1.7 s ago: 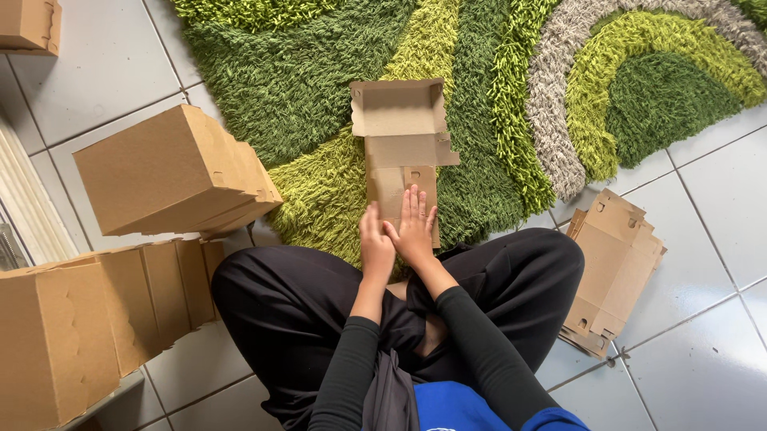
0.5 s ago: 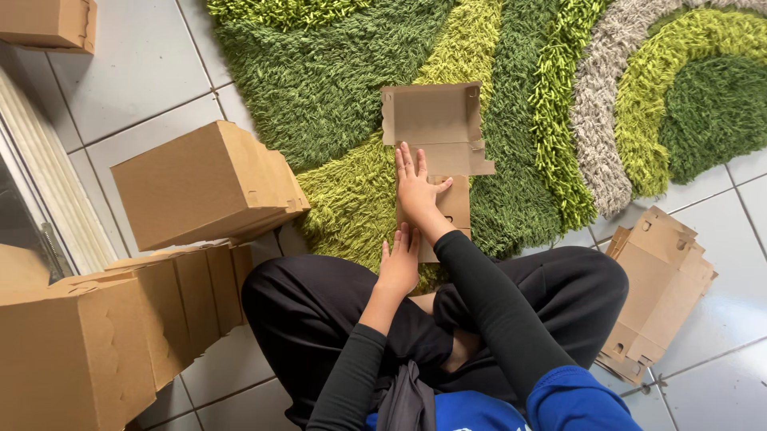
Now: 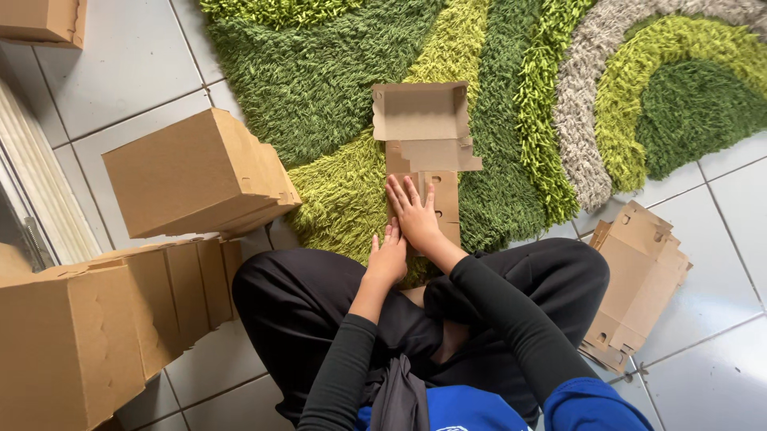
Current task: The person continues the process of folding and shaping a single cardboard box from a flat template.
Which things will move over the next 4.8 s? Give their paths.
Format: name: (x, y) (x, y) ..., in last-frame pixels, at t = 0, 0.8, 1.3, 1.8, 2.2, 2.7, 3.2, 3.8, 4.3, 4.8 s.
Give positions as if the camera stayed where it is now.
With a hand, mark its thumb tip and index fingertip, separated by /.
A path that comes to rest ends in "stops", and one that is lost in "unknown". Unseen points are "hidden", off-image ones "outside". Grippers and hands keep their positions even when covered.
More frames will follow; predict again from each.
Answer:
brown cardboard box template with hinged lid: (423, 163) (423, 164) (421, 163) (416, 158) (414, 157) (415, 157) (417, 164) (425, 179) (430, 190) (426, 179)
left hand: (399, 261)/(405, 229) (395, 263)/(403, 224) (394, 260)/(405, 223) (403, 251)/(404, 225) (404, 249)/(404, 224) (400, 254)/(404, 224) (388, 254)/(404, 226) (389, 238)/(387, 222) (403, 235)/(394, 232) (389, 232)/(387, 227)
right hand: (397, 217)/(387, 186) (491, 180)/(501, 157) (463, 167)/(464, 151) (420, 166)/(431, 141) (419, 158)/(433, 132) (417, 184)/(432, 159) (419, 226)/(437, 201) (425, 261)/(418, 244) (413, 281)/(400, 263) (409, 274)/(413, 264)

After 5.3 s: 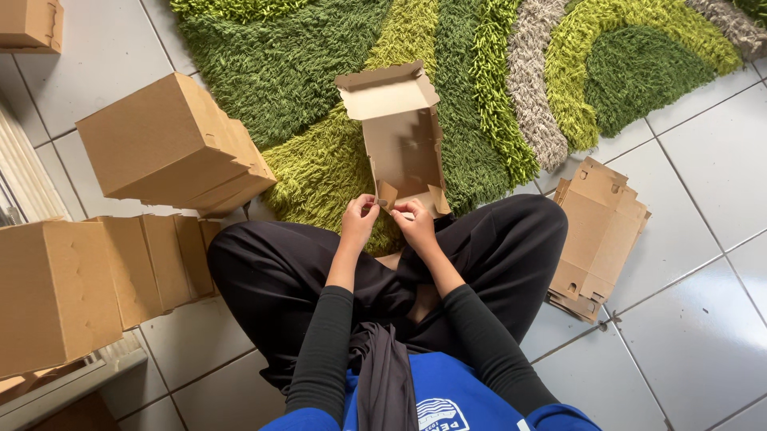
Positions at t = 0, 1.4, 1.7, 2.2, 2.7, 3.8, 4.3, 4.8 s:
left hand: (378, 207)/(377, 200) (382, 211)/(378, 207) (385, 209)/(379, 208) (382, 213)/(376, 214) (386, 212)/(382, 211) (382, 216)/(387, 204) (375, 223)/(388, 201) (360, 218)/(372, 202)
right hand: (391, 211)/(394, 208) (393, 212)/(394, 207) (393, 209)/(390, 203) (384, 214)/(384, 203) (393, 209)/(389, 199) (395, 205)/(393, 202) (390, 209)/(384, 201) (441, 185)/(460, 165)

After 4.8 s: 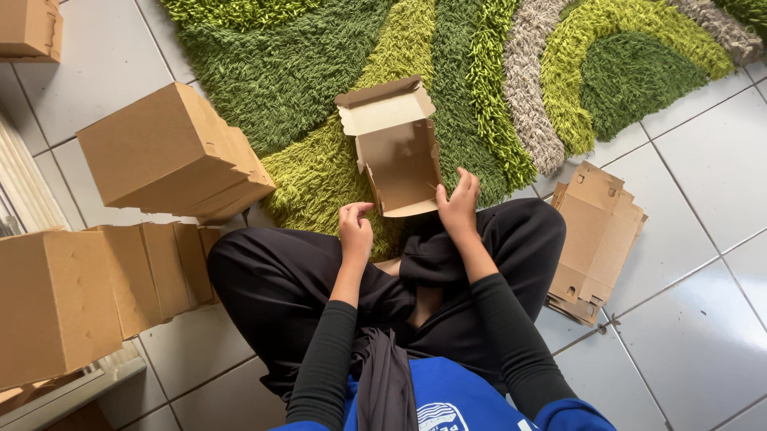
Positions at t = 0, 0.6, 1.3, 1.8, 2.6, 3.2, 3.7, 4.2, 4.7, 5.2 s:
brown cardboard box template with hinged lid: (393, 147) (381, 145) (372, 146) stops
left hand: (360, 223)/(371, 206) (352, 203)/(339, 197) (360, 203)/(346, 197) (396, 220)/(390, 217) (398, 218)/(394, 218) (391, 215)/(389, 216) (393, 217)/(387, 217) (391, 216)/(386, 212) (395, 223)/(398, 215) (393, 226)/(391, 204)
right hand: (440, 189)/(459, 169) (417, 185)/(422, 188) (417, 194)/(422, 186) (402, 209)/(411, 192) (401, 211)/(409, 195) (399, 209)/(407, 196) (395, 209)/(404, 199) (396, 207)/(400, 207) (396, 200)/(401, 205) (395, 208)/(402, 212)

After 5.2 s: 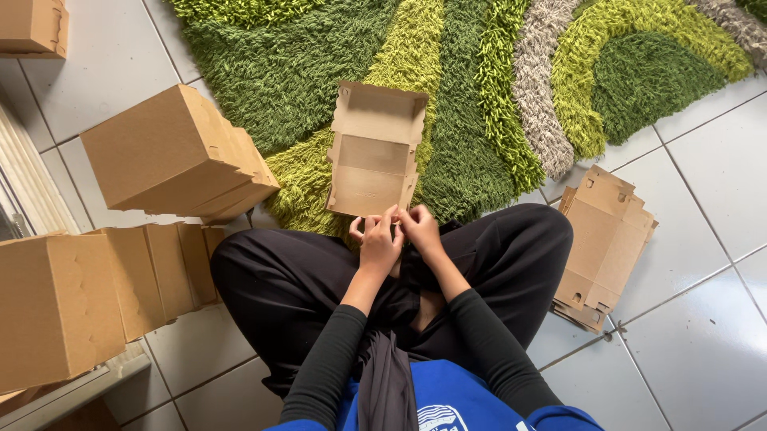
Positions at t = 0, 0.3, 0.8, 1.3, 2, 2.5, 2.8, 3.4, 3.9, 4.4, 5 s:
brown cardboard box template with hinged lid: (376, 151) (380, 152) (385, 158) (386, 157) (392, 163) (394, 169) stops
left hand: (396, 230)/(395, 207) (382, 230)/(388, 203) (354, 185)/(343, 185) (354, 185)/(355, 183) (358, 179)/(359, 183) (356, 179)/(357, 183) (361, 181)/(359, 184) (356, 189)/(353, 187) (359, 191)/(358, 186) (361, 195)/(360, 183) (355, 198)/(361, 188)
right hand: (399, 210)/(406, 214) (406, 218)/(411, 228) (409, 195)/(428, 215) (340, 147)/(351, 148) (364, 166)/(367, 167) (361, 175)/(364, 175) (359, 174)/(361, 176) (357, 187)/(357, 185) (352, 176)/(360, 185) (356, 172)/(360, 181) (477, 156)/(467, 164)

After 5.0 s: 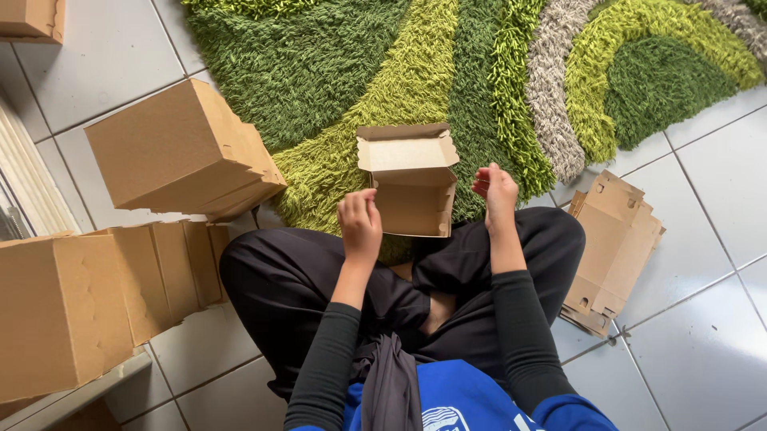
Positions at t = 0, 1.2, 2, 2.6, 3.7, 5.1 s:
brown cardboard box template with hinged lid: (409, 181) (403, 187) (402, 186) (395, 190) stops
left hand: (368, 204)/(374, 194) (431, 236)/(437, 209) (434, 233)/(436, 219) (436, 202)/(419, 202) (421, 210)/(417, 208) (420, 212)/(420, 201)
right hand: (492, 164)/(481, 172) (439, 187)/(441, 185) (440, 179)/(440, 182) (436, 184)/(428, 192) (422, 212)/(424, 211) (425, 202)/(422, 205)

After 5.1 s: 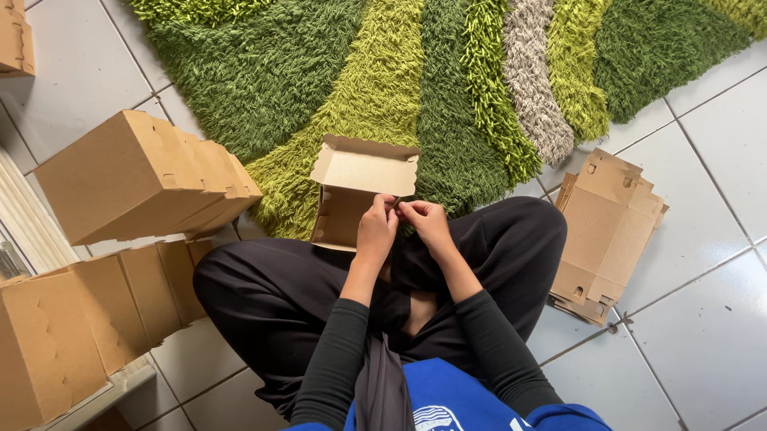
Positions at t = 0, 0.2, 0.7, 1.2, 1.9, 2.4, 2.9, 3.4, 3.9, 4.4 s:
brown cardboard box template with hinged lid: (362, 192) (362, 192) (362, 190) (361, 193) (367, 185) (372, 214) (372, 214) (368, 183) stops
left hand: (392, 212)/(392, 201) (394, 210)/(394, 204) (389, 205)/(393, 205) (363, 202)/(358, 207) (316, 226)/(319, 221) (302, 215)/(314, 213) (342, 228)/(328, 222) (348, 224)/(346, 226) (360, 241)/(352, 246) (363, 236)/(362, 232)
right hand: (396, 202)/(394, 205) (398, 204)/(396, 204) (397, 209)/(394, 205) (409, 203)/(409, 192) (402, 178)/(412, 158) (442, 199)/(423, 187) (388, 288)/(379, 261) (383, 237)/(394, 201) (372, 235)/(379, 226) (377, 232)/(382, 225)

